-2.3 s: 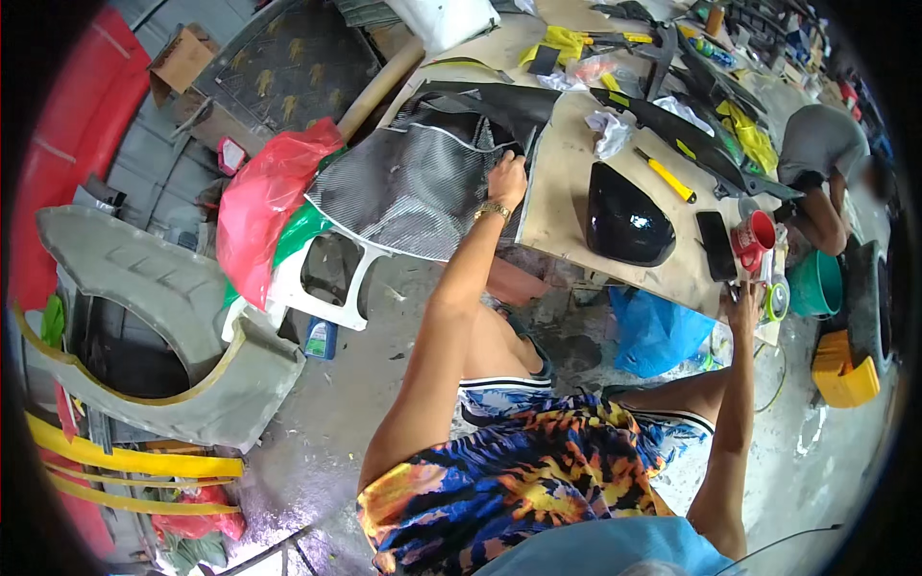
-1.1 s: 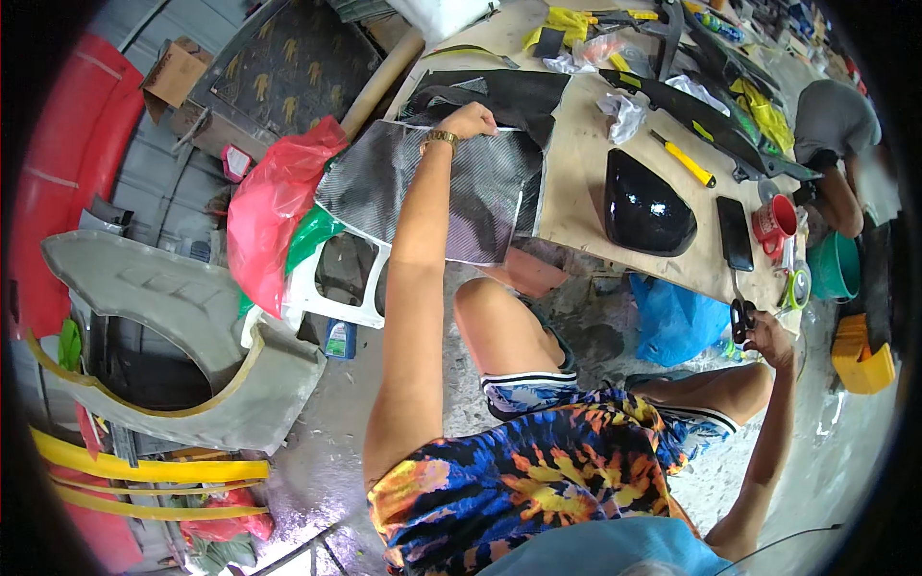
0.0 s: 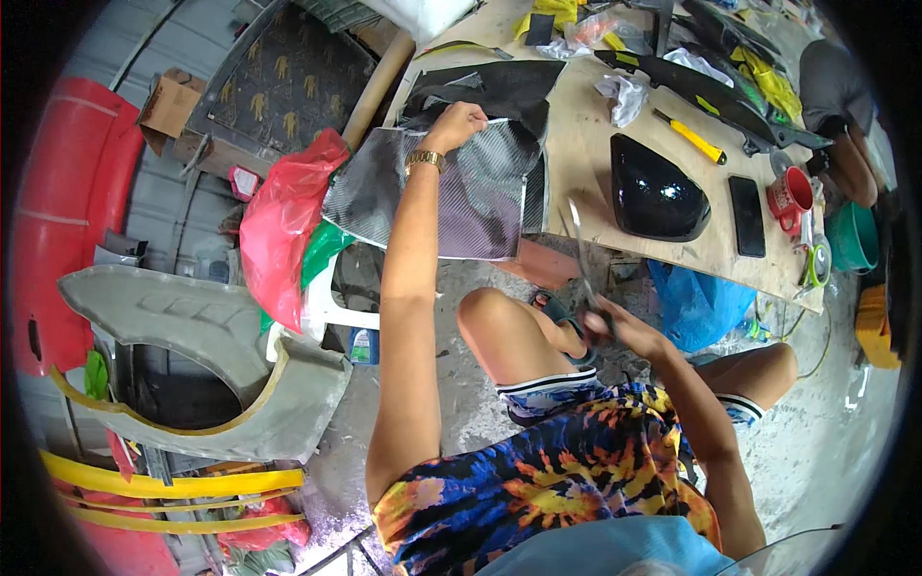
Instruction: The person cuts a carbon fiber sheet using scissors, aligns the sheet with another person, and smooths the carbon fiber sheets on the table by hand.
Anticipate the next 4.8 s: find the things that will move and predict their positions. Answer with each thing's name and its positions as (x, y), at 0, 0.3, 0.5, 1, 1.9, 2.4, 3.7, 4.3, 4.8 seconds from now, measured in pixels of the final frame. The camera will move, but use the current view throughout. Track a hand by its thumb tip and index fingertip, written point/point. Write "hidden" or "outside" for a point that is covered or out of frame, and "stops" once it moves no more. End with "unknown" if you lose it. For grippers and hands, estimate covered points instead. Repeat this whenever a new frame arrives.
black-handled scissors: (589, 288) (543, 248) (537, 230) (538, 239) (534, 215) (536, 197) (575, 202) (799, 284) (790, 284)
large white-edged carbon fiber sheet: (439, 194) (438, 193) (439, 194) (438, 196) (434, 197) (432, 197) (447, 195) (462, 155) (459, 136)
left hand: (486, 124)/(483, 122) (483, 123)/(482, 122) (482, 124)/(480, 124) (477, 129)/(475, 129) (477, 143)/(476, 141) (472, 153)/(474, 152) (476, 136)/(476, 134) (435, 72)/(438, 67) (432, 36)/(441, 28)
right hand: (588, 321)/(585, 321) (532, 250)/(532, 262) (524, 229)/(535, 248) (526, 239)/(535, 259) (524, 218)/(534, 232) (524, 197)/(540, 220) (568, 234)/(572, 230) (784, 292)/(799, 298) (795, 291)/(804, 281)

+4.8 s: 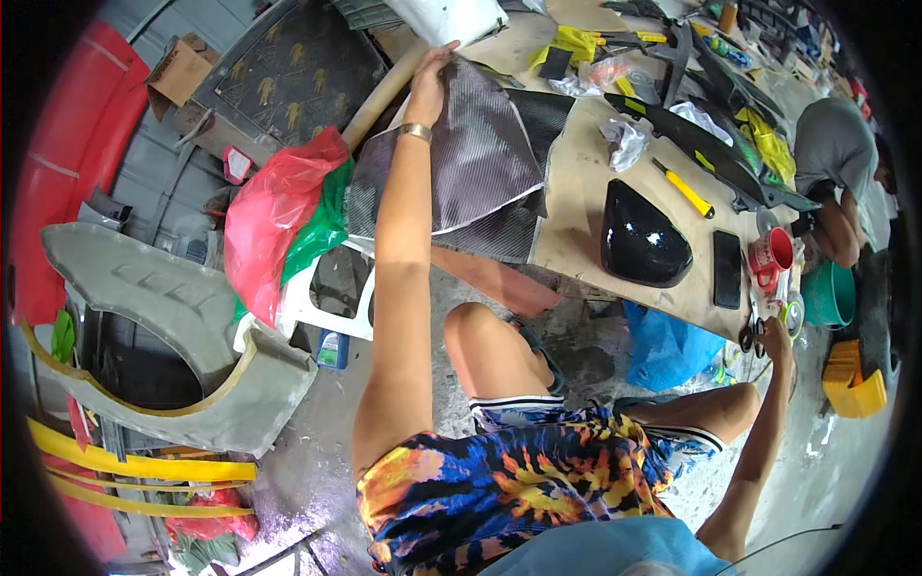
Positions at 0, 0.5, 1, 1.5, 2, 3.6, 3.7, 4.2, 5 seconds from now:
black-handled scissors: (753, 328) (738, 294) stops
large white-edged carbon fiber sheet: (449, 158) (405, 208) (491, 214) stops
carbon fiber offcut strip: hidden (428, 159) (452, 64) outside hidden hidden outside outside (130, 37)
left hand: (445, 56)/(455, 49) (342, 154)/(354, 136) (420, 141)/(421, 126) (461, 104)/(429, 90) outside (180, 1)/(166, 27) (282, 33)/(239, 6) (183, 11)/(180, 34) outside
right hand: (758, 335)/(767, 326) (514, 236)/(524, 184) outside outside unknown

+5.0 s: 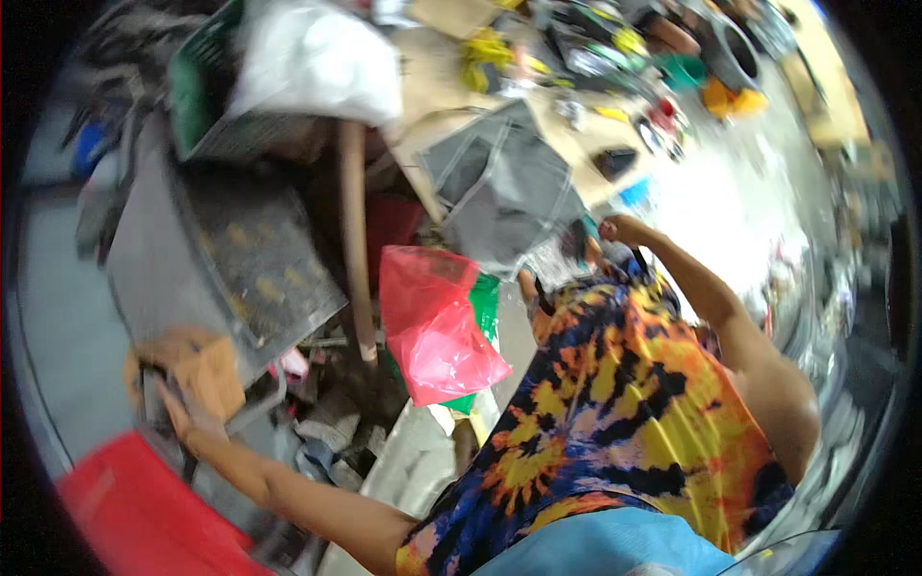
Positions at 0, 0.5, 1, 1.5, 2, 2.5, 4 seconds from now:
carbon fiber offcut strip: (156, 399) (173, 364) (195, 293) (195, 293) (195, 293) hidden hidden
left hand: (197, 187)/(189, 184) (249, 349)/(239, 346) (436, 316)/(439, 319) (524, 313)/(533, 323) (582, 285)/(583, 289) (600, 310)/(589, 314) (591, 271)/(586, 270)
right hand: (604, 236)/(603, 233) (661, 248)/(662, 250) (637, 279)/(637, 275) (639, 291)/(642, 292) (664, 270)/(662, 264) (618, 284)/(628, 290) (609, 259)/(602, 253)

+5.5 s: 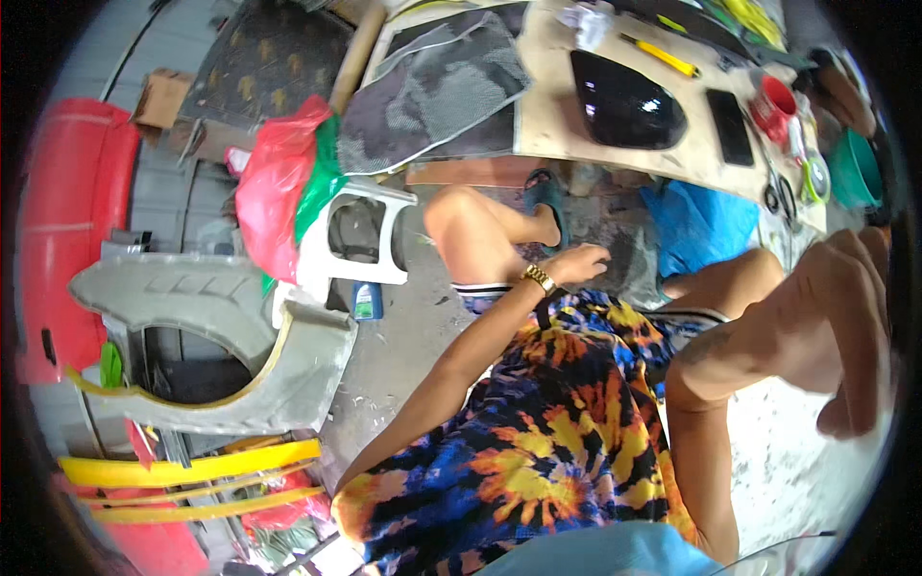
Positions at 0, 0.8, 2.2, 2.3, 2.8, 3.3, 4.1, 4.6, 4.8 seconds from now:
large white-edged carbon fiber sheet: (432, 94) (476, 106) (398, 109) (415, 123) (487, 13) (624, 49) (656, 41) (627, 42) (617, 2)
left hand: (605, 269)/(605, 262) (392, 110)/(368, 113) (234, 144)/(233, 153) (251, 141)/(249, 152) (216, 55)/(224, 61) outside/(392, 3) (481, 48)/(461, 25) (461, 51)/(458, 53) outside
right hand: (850, 393)/(817, 391) (571, 76)/(585, 59) (550, 33)/(543, 41) (551, 33)/(545, 44) outside (781, 45)/(779, 47) (805, 80)/(802, 87) (780, 63)/(776, 55) unknown

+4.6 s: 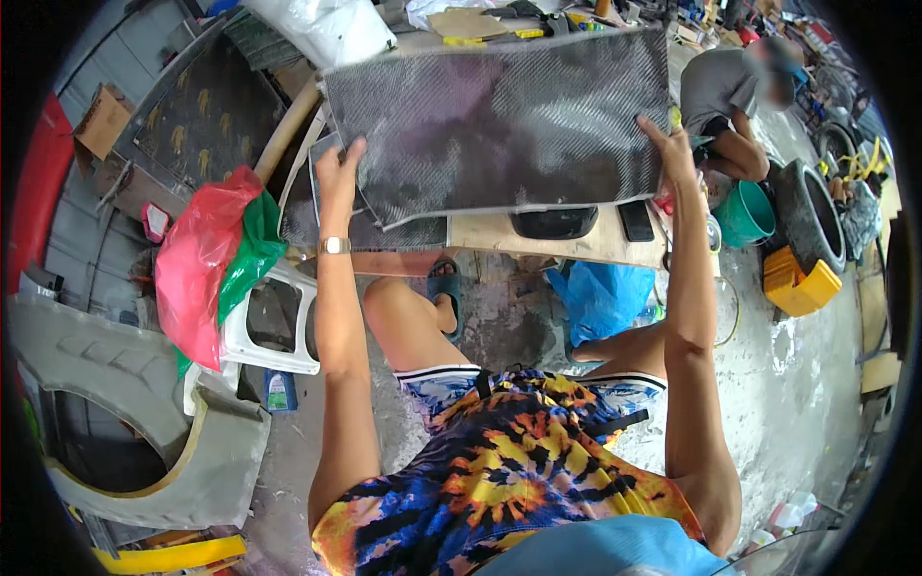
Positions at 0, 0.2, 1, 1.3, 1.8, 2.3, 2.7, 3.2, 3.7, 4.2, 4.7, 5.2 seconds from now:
large white-edged carbon fiber sheet: (501, 127) (491, 94) (510, 83) (513, 134) (544, 119) (554, 144) (551, 150) (543, 164) (545, 178) (552, 184) (552, 233) (554, 213)
left hand: (362, 141)/(359, 142) (328, 85)/(323, 86) (353, 80)/(355, 94) (383, 98)/(379, 98) (390, 95)/(383, 106) (419, 119)/(408, 134) (411, 122)/(403, 139) (407, 146)/(400, 161) (419, 163)/(407, 180) (402, 174)/(399, 186) (417, 196)/(413, 208) (408, 153)/(404, 161)
right hand: (642, 119)/(640, 113) (665, 65)/(660, 66) (743, 42)/(736, 50) (723, 95)/(725, 95) (702, 116)/(699, 111) (684, 166)/(682, 162) (678, 165)/(677, 162) (669, 180)/(667, 177) (673, 199)/(668, 201) (687, 216)/(684, 217) (672, 260)/(669, 258) (694, 206)/(688, 203)

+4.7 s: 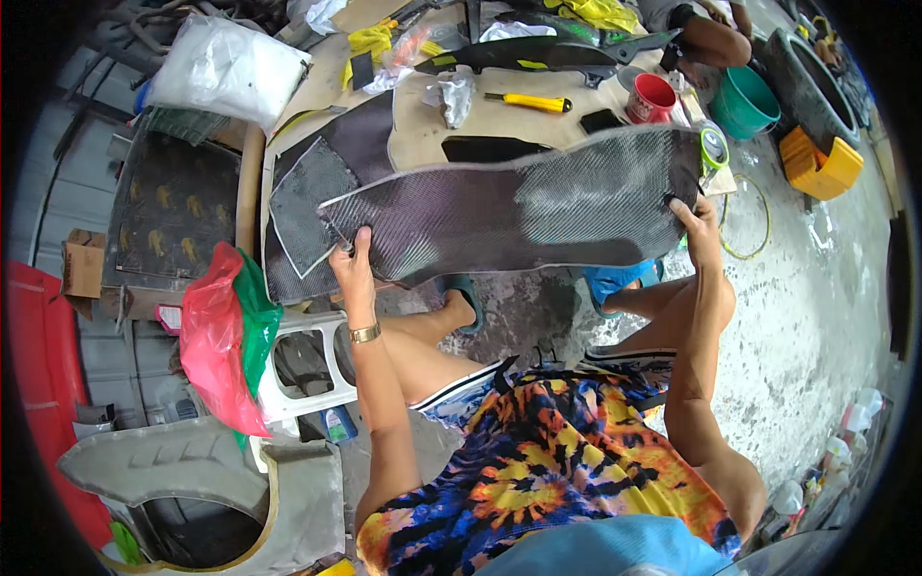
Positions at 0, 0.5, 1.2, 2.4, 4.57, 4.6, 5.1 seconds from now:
large white-edged carbon fiber sheet: (519, 213) (503, 197) (446, 100) (483, 147) (324, 214) stops
left hand: (363, 226)/(366, 238) (327, 195)/(327, 204) (201, 165)/(214, 187) (315, 220)/(306, 205) (334, 162)/(337, 156) (349, 155)/(354, 149) (356, 165)/(354, 159)
right hand: (672, 196)/(669, 194) (681, 128)/(672, 125) outside/(648, 14) (642, 51)/(638, 56) (486, 98)/(504, 127) (470, 97)/(497, 136) (470, 107)/(489, 155)

